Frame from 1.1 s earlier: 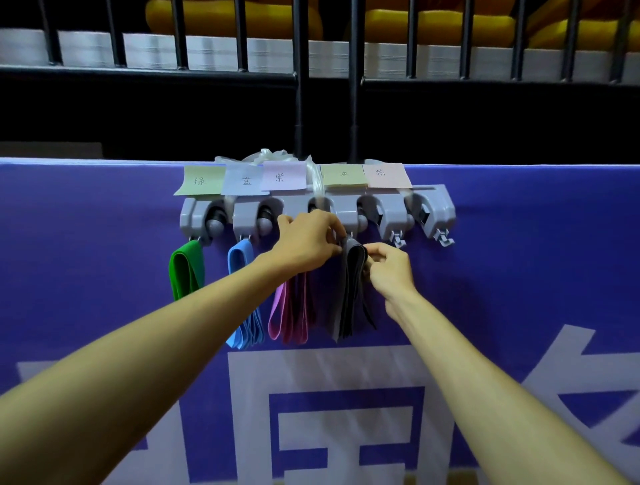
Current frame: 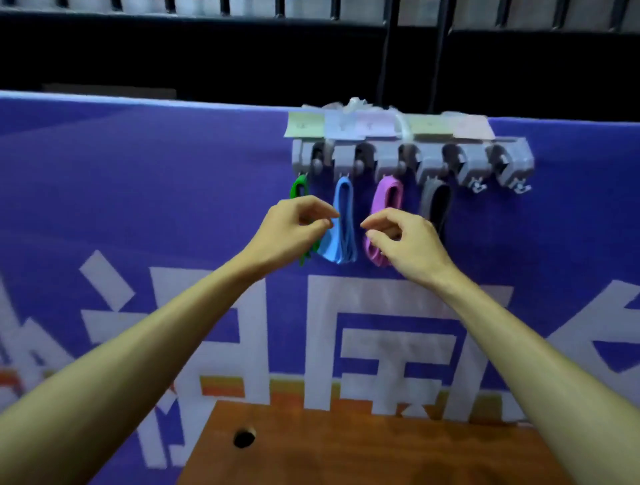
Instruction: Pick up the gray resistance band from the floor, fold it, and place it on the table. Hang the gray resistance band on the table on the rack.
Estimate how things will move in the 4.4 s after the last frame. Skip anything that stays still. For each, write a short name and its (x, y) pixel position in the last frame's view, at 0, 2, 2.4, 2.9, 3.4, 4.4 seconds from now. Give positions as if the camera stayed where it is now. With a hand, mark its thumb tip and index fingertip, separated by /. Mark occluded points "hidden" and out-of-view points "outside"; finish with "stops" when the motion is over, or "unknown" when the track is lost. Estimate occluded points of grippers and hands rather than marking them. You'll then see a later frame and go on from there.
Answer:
gray resistance band: hidden (273, 473) (361, 404) (416, 389) (448, 290) (452, 165)
left hand: (324, 225)/(340, 219) (302, 448)/(301, 446) (369, 369)/(372, 371) (377, 351)/(393, 357) (440, 290)/(440, 301) (442, 157)/(437, 172)
right hand: (370, 232)/(361, 226) (321, 454)/(312, 434) (372, 401)/(354, 391) (427, 379)/(423, 384) (454, 277)/(437, 284) (477, 172)/(477, 164)

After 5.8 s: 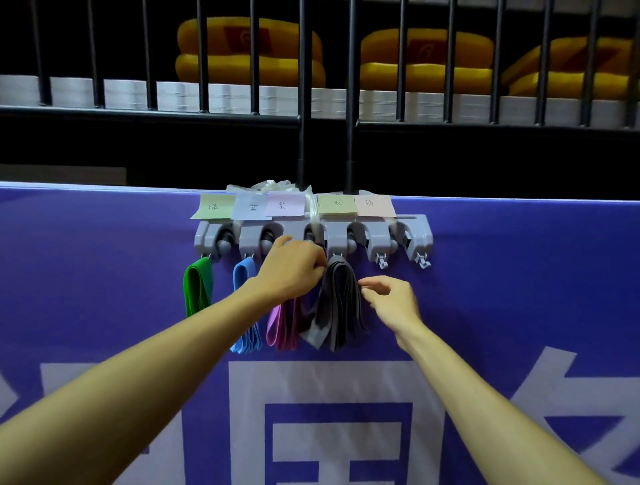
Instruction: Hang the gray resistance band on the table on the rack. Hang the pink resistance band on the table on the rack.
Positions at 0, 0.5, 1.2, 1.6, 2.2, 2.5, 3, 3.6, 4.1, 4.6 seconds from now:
gray resistance band: (330, 302) (323, 315) stops
pink resistance band: outside outside outside outside outside outside outside (349, 466) (391, 319) (384, 279)
left hand: (321, 259)/(325, 263) (318, 331)/(331, 327) outside outside outside outside outside (343, 431)/(358, 413) (381, 291)/(382, 296) (368, 242)/(377, 252)
right hand: (363, 291)/(357, 282) (360, 342)/(351, 332) outside outside outside outside outside (369, 420)/(358, 422) (403, 284)/(396, 283) (398, 246)/(398, 244)

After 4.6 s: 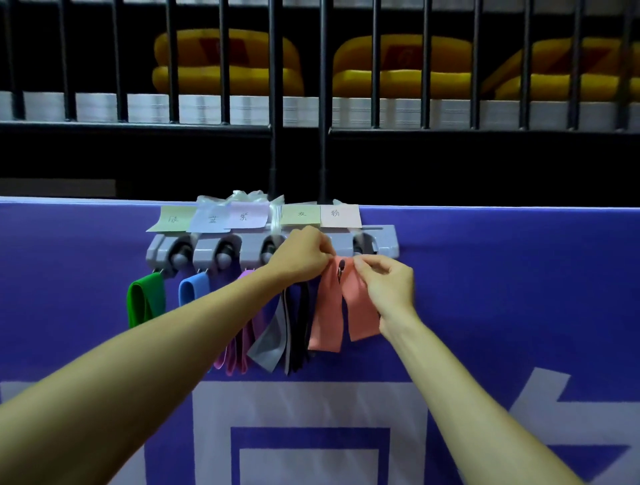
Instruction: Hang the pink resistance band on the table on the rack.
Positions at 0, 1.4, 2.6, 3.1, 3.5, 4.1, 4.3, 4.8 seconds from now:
pink resistance band: (340, 295) (344, 326) stops
left hand: (324, 256)/(334, 266) (316, 266)/(331, 266) outside outside outside outside outside outside
right hand: (356, 260)/(355, 257) (365, 307)/(357, 297) outside outside outside outside outside outside

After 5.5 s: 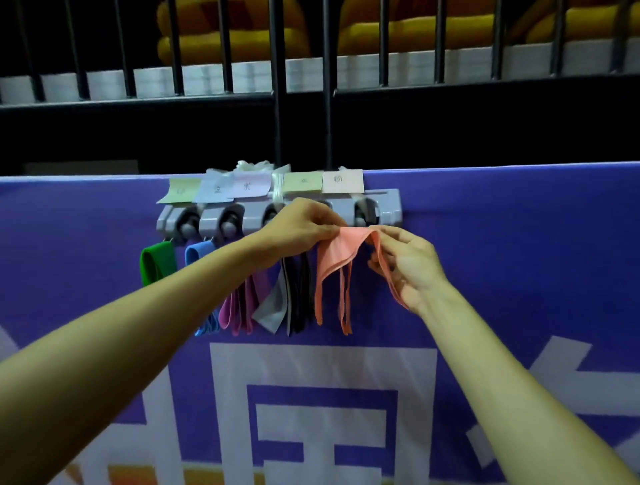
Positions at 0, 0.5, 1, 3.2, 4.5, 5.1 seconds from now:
pink resistance band: (348, 247) (353, 257) (348, 286) hidden hidden hidden
pink resistance band: hidden hidden hidden outside outside (327, 402)
left hand: (337, 228)/(346, 228) (331, 231)/(340, 234) (342, 241)/(343, 241) outside outside (334, 358)/(328, 374)
right hand: (371, 232)/(367, 229) (365, 234)/(359, 237) (362, 250)/(350, 253) unknown

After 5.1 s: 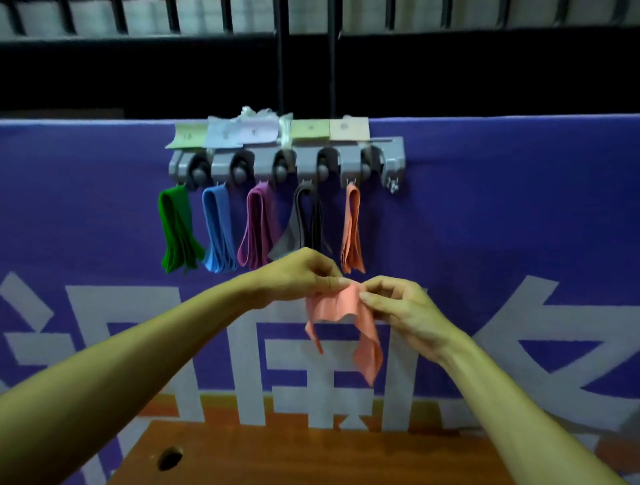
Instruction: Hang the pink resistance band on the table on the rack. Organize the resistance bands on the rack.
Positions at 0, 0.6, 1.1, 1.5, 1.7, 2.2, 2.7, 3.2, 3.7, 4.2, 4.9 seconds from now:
pink resistance band: (345, 312) (365, 201) (362, 178) (355, 196) (357, 209) (345, 222) (327, 238) stops
left hand: (348, 281)/(342, 295) (351, 180)/(353, 190) (339, 170)/(347, 174) (339, 186)/(343, 189) (347, 187)/(343, 192) (346, 188)/(345, 190) (310, 209)/(317, 205) (261, 229)/(269, 230) (290, 212)/(288, 195) (299, 187)/(301, 199) (294, 191)/(298, 181)
right hand: (360, 297)/(353, 297) (372, 187)/(369, 193) (372, 172)/(374, 178) (363, 183)/(368, 193) (362, 188)/(361, 200) (369, 207)/(357, 207) (379, 221)/(370, 217) (348, 227)/(342, 223) (314, 200)/(324, 179) (311, 189)/(306, 180) (306, 184)/(304, 181)

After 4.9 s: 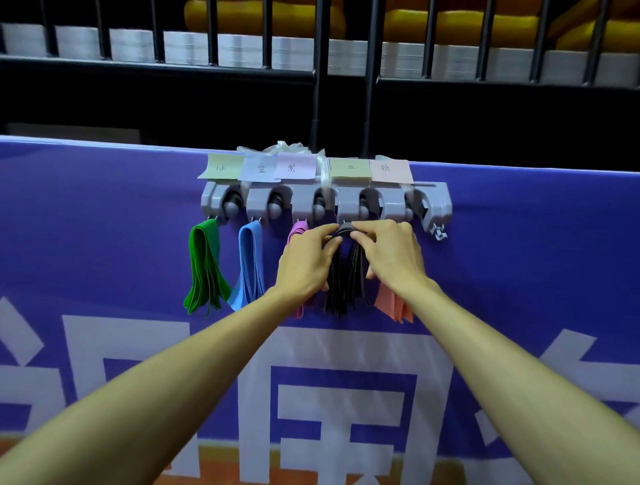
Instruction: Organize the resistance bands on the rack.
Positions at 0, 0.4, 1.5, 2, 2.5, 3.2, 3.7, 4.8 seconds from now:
gray resistance band: (340, 268) (340, 268) (354, 249) stops
pink resistance band: (392, 304) (392, 304) (394, 277) (411, 279) (417, 281) (417, 276) (419, 277) (410, 276)
left hand: (339, 234)/(342, 223) (340, 235)/(347, 223) (344, 226)/(336, 219) (404, 239)/(405, 246) (409, 243)/(411, 237) (397, 235)/(399, 240) (403, 226)/(406, 227) (384, 276)/(392, 294)
right hand: (354, 228)/(349, 223) (351, 233)/(351, 222) (404, 228)/(399, 229) (405, 235)/(400, 227) (404, 234)/(399, 226) (411, 235)/(401, 228) (409, 227)/(404, 222) (413, 267)/(401, 269)

